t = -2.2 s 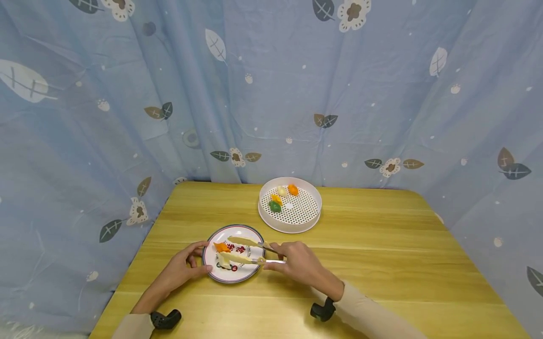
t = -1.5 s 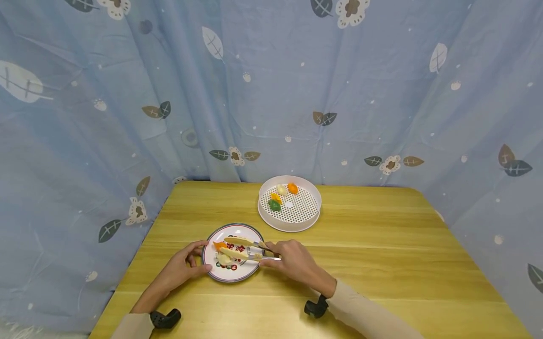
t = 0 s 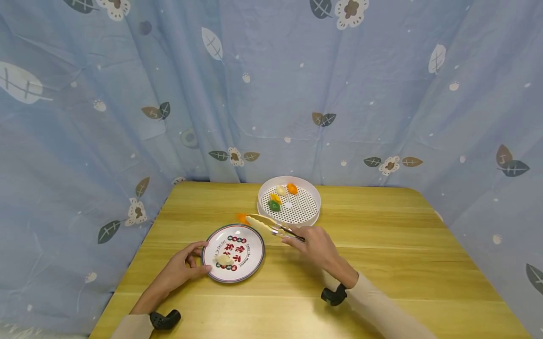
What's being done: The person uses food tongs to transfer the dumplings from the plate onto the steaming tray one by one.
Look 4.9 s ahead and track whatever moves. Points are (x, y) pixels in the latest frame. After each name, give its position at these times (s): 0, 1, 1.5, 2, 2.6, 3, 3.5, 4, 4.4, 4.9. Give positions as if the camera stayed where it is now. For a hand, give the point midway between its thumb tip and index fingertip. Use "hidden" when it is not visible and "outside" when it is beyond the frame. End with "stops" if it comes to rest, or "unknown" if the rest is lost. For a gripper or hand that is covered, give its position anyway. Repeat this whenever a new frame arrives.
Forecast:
food tongs with cream tips: (273, 227) (305, 208) (311, 208) (309, 209) (307, 208) (301, 214) (283, 231) (269, 248) (261, 257) (258, 263)
orange dumpling: (243, 218) (279, 196) (286, 197) (286, 201) stops
right hand: (282, 233) (314, 217) (317, 215) (316, 220) (314, 217) (306, 220) (288, 238) (278, 257) (270, 261) (265, 266)

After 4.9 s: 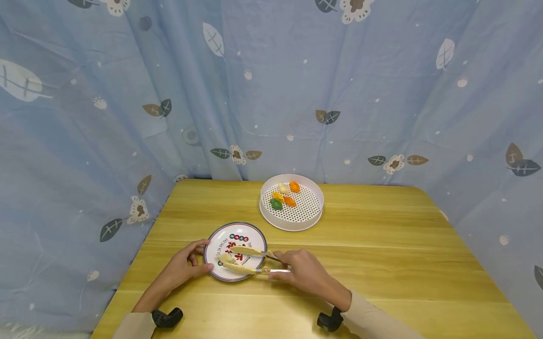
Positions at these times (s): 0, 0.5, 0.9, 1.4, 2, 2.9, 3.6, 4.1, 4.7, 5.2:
food tongs with cream tips: (260, 263) (258, 264) (261, 257) (269, 246) (286, 231) (311, 210) (320, 207) stops
pale cream dumpling: (225, 258) (226, 258) (227, 250) (238, 237) (256, 217) (286, 192) (299, 194) (299, 196) stops
right hand: (267, 266) (266, 267) (268, 262) (277, 253) (293, 236) (321, 218) (326, 218) stops

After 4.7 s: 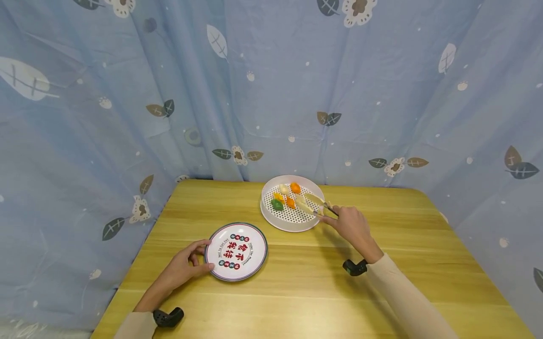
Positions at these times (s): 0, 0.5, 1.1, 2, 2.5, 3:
food tongs with cream tips: (319, 208) (320, 208) (307, 221) (294, 237) (285, 250) (278, 257)
right hand: (327, 222) (326, 221) (315, 238) (298, 244) (292, 258) (288, 266)

